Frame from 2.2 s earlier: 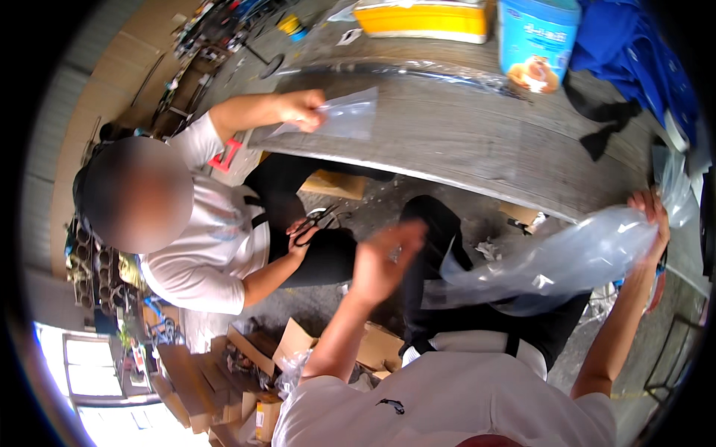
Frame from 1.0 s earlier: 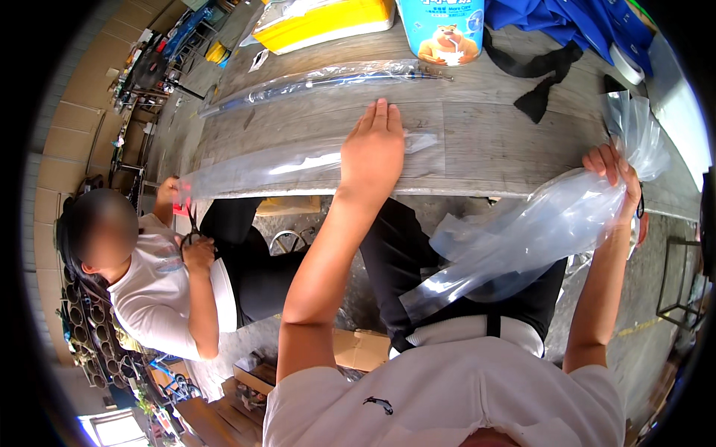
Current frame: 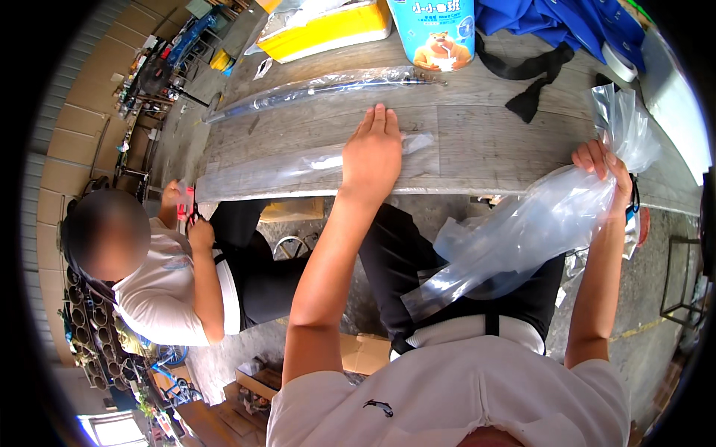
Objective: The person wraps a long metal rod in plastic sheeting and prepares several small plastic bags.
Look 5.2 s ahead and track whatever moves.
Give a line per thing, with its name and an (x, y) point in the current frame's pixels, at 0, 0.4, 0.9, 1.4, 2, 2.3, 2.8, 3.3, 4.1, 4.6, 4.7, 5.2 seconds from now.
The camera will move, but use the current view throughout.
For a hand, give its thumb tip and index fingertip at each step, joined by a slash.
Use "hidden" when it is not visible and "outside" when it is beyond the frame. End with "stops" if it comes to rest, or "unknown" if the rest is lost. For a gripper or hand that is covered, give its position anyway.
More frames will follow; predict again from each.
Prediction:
bundle of clear plastic sleeves: (556, 216) (525, 195) (545, 210) (551, 214) (556, 215) (557, 215) (559, 211) (559, 214) (530, 194) (539, 212) (540, 211) (544, 211)
clear plastic sleeve: (313, 163) (365, 190) hidden hidden hidden hidden hidden hidden hidden hidden hidden hidden
clear plastic sleeve: hidden hidden (229, 158) (261, 159) (304, 154) (313, 155) (316, 154) (315, 155) (377, 206) hidden hidden hidden
clear plastic sleeve: hidden hidden hidden hidden hidden hidden hidden hidden (229, 157) (229, 157) (229, 157) (284, 146)
left hand: (399, 135)/(390, 112) (513, 150)/(492, 108) (460, 285)/(456, 250) (266, 167)/(236, 130) (393, 132)/(386, 117) (393, 139)/(385, 116) (392, 137)/(385, 115) (391, 136)/(385, 115) (512, 192)/(488, 151) (285, 201)/(227, 178) (270, 175)/(221, 149) (356, 137)/(360, 115)
right hand: (613, 156)/(603, 150) (499, 192)/(500, 130) (603, 155)/(592, 159) (615, 146)/(613, 151) (617, 152)/(613, 160) (618, 156)/(615, 167) (619, 158)/(613, 167) (618, 156)/(612, 166) (525, 174)/(517, 134) (599, 146)/(598, 150) stops

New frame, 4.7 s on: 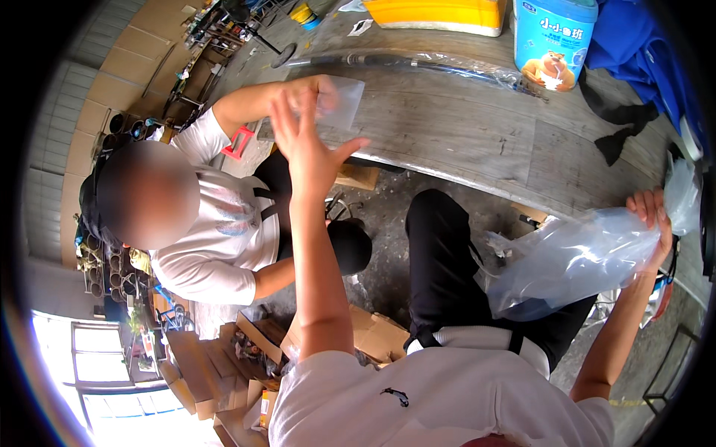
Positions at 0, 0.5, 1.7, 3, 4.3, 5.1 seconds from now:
bundle of clear plastic sleeves: (596, 251) (602, 253) (611, 249) (597, 247) (607, 252) (603, 257)
clear plastic sleeve: (339, 103) (406, 105) (424, 128) hidden hidden hidden
clear plastic sleeve: hidden hidden hidden (359, 108) (401, 126) (403, 125)
left hand: (357, 131)/(315, 90) (455, 122)/(466, 103) (493, 147)/(502, 124) (459, 301)/(468, 268) (492, 130)/(490, 106) (492, 131)/(490, 106)
right hand: (662, 210)/(659, 213) (661, 215)/(657, 218) (658, 221)/(654, 221) (666, 215)/(661, 214) (658, 235)/(654, 228) (655, 233)/(652, 228)

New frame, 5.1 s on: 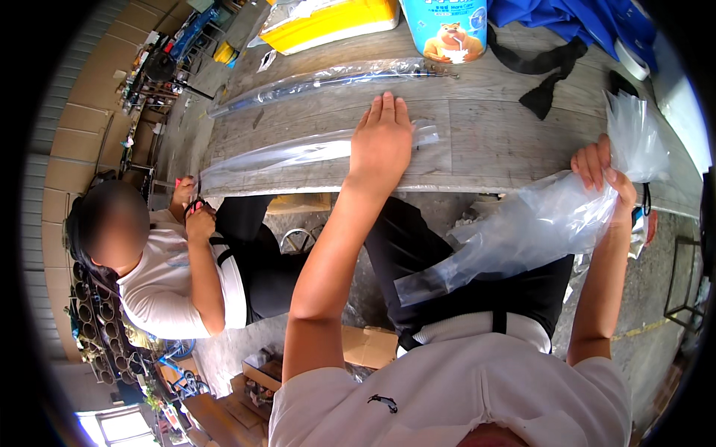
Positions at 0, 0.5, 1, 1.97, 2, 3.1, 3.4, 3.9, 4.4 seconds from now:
bundle of clear plastic sleeves: (559, 216) (522, 206) (542, 222) (557, 214) (558, 215) (559, 211) (560, 216) (534, 209) (560, 219)
clear plastic sleeve: (317, 150) (361, 181) hidden hidden hidden hidden hidden hidden hidden
clear plastic sleeve: hidden hidden (229, 160) (299, 148) (307, 148) (316, 152) (318, 153) (378, 200) hidden
left hand: (406, 125)/(397, 101) (489, 136)/(477, 101) (480, 277)/(471, 238) (380, 123)/(368, 112) (395, 123)/(384, 109) unknown
right hand: (612, 173)/(607, 168) (522, 185)/(510, 149) (591, 160)/(581, 161) (617, 154)/(616, 157) (617, 153)/(616, 157) (615, 163)/(609, 159) (612, 160)/(604, 155) (509, 203)/(507, 144) (628, 153)/(622, 159)

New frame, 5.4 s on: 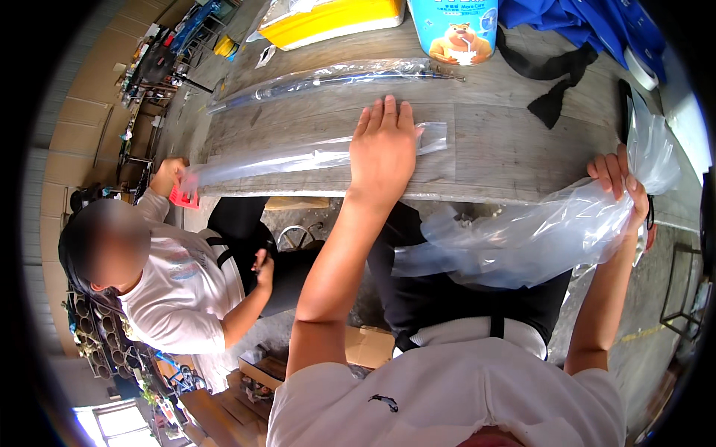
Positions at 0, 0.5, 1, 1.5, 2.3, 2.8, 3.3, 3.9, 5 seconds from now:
bundle of clear plastic sleeves: (565, 226) (566, 226) (564, 228) (540, 210) (550, 231) (564, 225) (566, 227) (554, 228) (553, 222)
clear plastic sleeve: (317, 154) (318, 155) (320, 156) (370, 194) hidden hidden hidden hidden hidden
clear plastic sleeve: hidden hidden hidden hidden (263, 155) (305, 158) (317, 157) (298, 163) hidden
right hand: (633, 181)/(626, 177) (632, 186)/(624, 180) (631, 189)/(615, 177) (513, 209)/(517, 139) (634, 171)/(628, 169) (634, 177)/(628, 181) (634, 178)/(626, 187) (627, 184)/(617, 196) (623, 169)/(612, 148)

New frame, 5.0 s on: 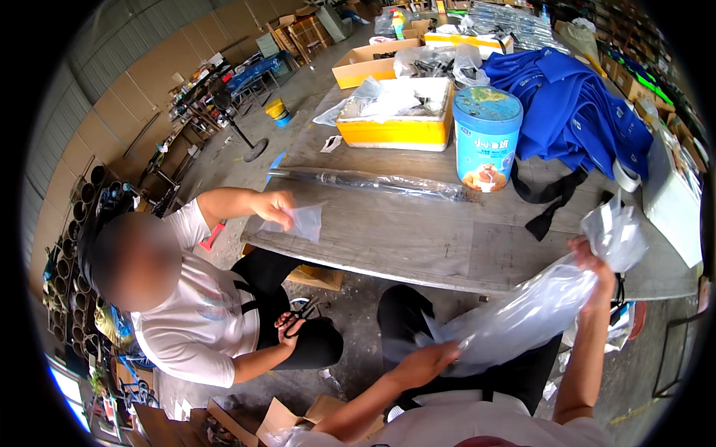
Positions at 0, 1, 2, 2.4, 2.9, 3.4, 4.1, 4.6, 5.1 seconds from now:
clear plastic sleeve: (300, 221) (362, 242) (362, 244) (361, 241) (358, 241) (389, 264) hidden hidden hidden
left hand: (456, 357)/(453, 340) (435, 238)/(429, 233) (439, 242)/(439, 222) (439, 241)/(438, 221) (439, 240)/(438, 220) (496, 249)/(493, 229) (427, 379)/(429, 363) (364, 238)/(358, 223) (406, 220)/(396, 200)
right hand: (590, 262)/(584, 249) (603, 265)/(599, 265) (600, 266)/(597, 269) (597, 268)/(594, 269) (595, 266)/(590, 262) (540, 281)/(534, 254) (611, 264)/(605, 263) (603, 265)/(599, 260) (604, 269)/(599, 263)

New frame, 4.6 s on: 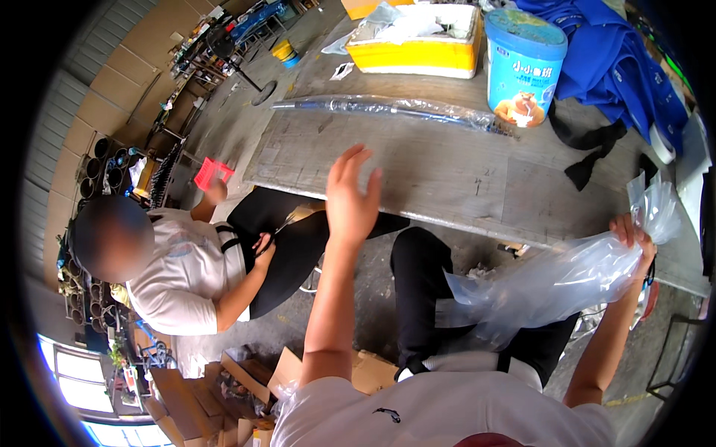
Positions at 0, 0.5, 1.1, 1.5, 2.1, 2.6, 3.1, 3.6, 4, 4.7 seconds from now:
bundle of clear plastic sleeves: (571, 277) (572, 277) (575, 280) (575, 275) (577, 273) (583, 269) (582, 271) (576, 271) (559, 254) (568, 276)
clear plastic sleeve: hidden hidden (298, 115) (298, 115) (402, 153) (434, 164) (434, 155) (422, 175) (532, 230) hidden
left hand: (376, 171)/(369, 154) (426, 152)/(414, 129) (337, 157)/(285, 161) (310, 134)/(314, 107) (450, 153)/(452, 136) (470, 175)/(475, 151) (469, 175)/(477, 150) (481, 176)/(478, 150) (549, 213)/(551, 172) (342, 201)/(308, 164)
right hand: (641, 232)/(636, 227) (641, 237)/(637, 230) (640, 236)/(632, 227) (637, 236)/(628, 228) (641, 238)/(632, 227) (639, 240)/(630, 226) (640, 242)/(630, 226) (633, 237)/(621, 214) (541, 249)/(547, 200) (641, 230)/(636, 244)

